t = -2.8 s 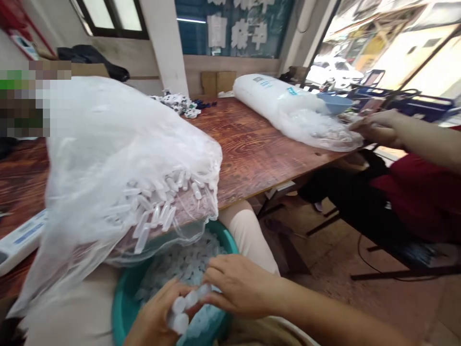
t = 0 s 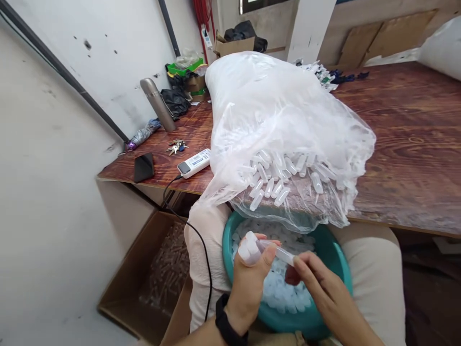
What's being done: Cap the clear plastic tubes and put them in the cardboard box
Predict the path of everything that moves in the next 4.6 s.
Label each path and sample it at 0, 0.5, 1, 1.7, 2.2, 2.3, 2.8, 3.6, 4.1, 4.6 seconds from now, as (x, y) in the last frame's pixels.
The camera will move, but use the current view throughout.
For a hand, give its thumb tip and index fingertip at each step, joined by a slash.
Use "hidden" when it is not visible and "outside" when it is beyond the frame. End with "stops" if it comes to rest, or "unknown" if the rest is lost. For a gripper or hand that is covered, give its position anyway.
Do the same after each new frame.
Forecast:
bunch of capped clear plastic tubes: (249, 249) (232, 253) hidden hidden hidden hidden hidden hidden hidden hidden
clear plastic tube: (279, 253) (264, 257) hidden hidden hidden hidden hidden hidden hidden hidden
clear plastic tube: hidden hidden hidden hidden (293, 269) (293, 270) (294, 269) (299, 294) (294, 289) (299, 285)
left hand: (273, 244)/(263, 240) (253, 248)/(246, 243) (162, 239)/(146, 234) (301, 249)/(301, 245) (296, 274)/(296, 270) (296, 275)/(295, 271) (300, 277)/(296, 268) (306, 303)/(306, 290) (305, 302)/(305, 289) (305, 300)/(305, 293)
right hand: (293, 260)/(290, 266) (286, 266)/(281, 283) (285, 289)/(276, 282) (295, 277)/(283, 273) (305, 278)/(288, 252) (303, 279)/(287, 256) (318, 272)/(304, 255) (315, 289)/(320, 306) (315, 292)/(297, 269) (314, 295)/(297, 271)

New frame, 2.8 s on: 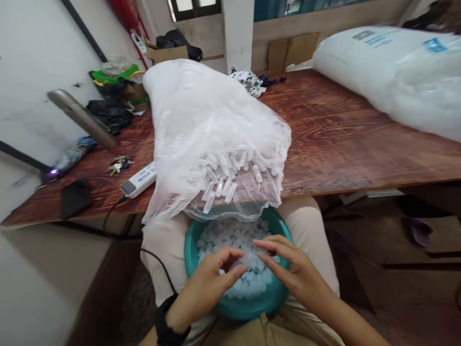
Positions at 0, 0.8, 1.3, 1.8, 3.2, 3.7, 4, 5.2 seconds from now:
clear plastic tube: (243, 260) (248, 283) (245, 279) (248, 274) (230, 256) (233, 275) (239, 282) (248, 263)
left hand: (246, 266)/(247, 258) (252, 289)/(253, 276) (253, 287)/(254, 275) (255, 285)/(255, 279) (240, 262)/(242, 257) (238, 282)/(243, 268) (239, 288)/(244, 273) (250, 274)/(247, 263)
right hand: (259, 256)/(249, 245) (257, 273)/(267, 285) (259, 275)/(247, 259) (258, 278)/(245, 262) (253, 256)/(243, 240) (253, 279)/(236, 266) (254, 285)/(244, 271) (259, 283)/(264, 292)

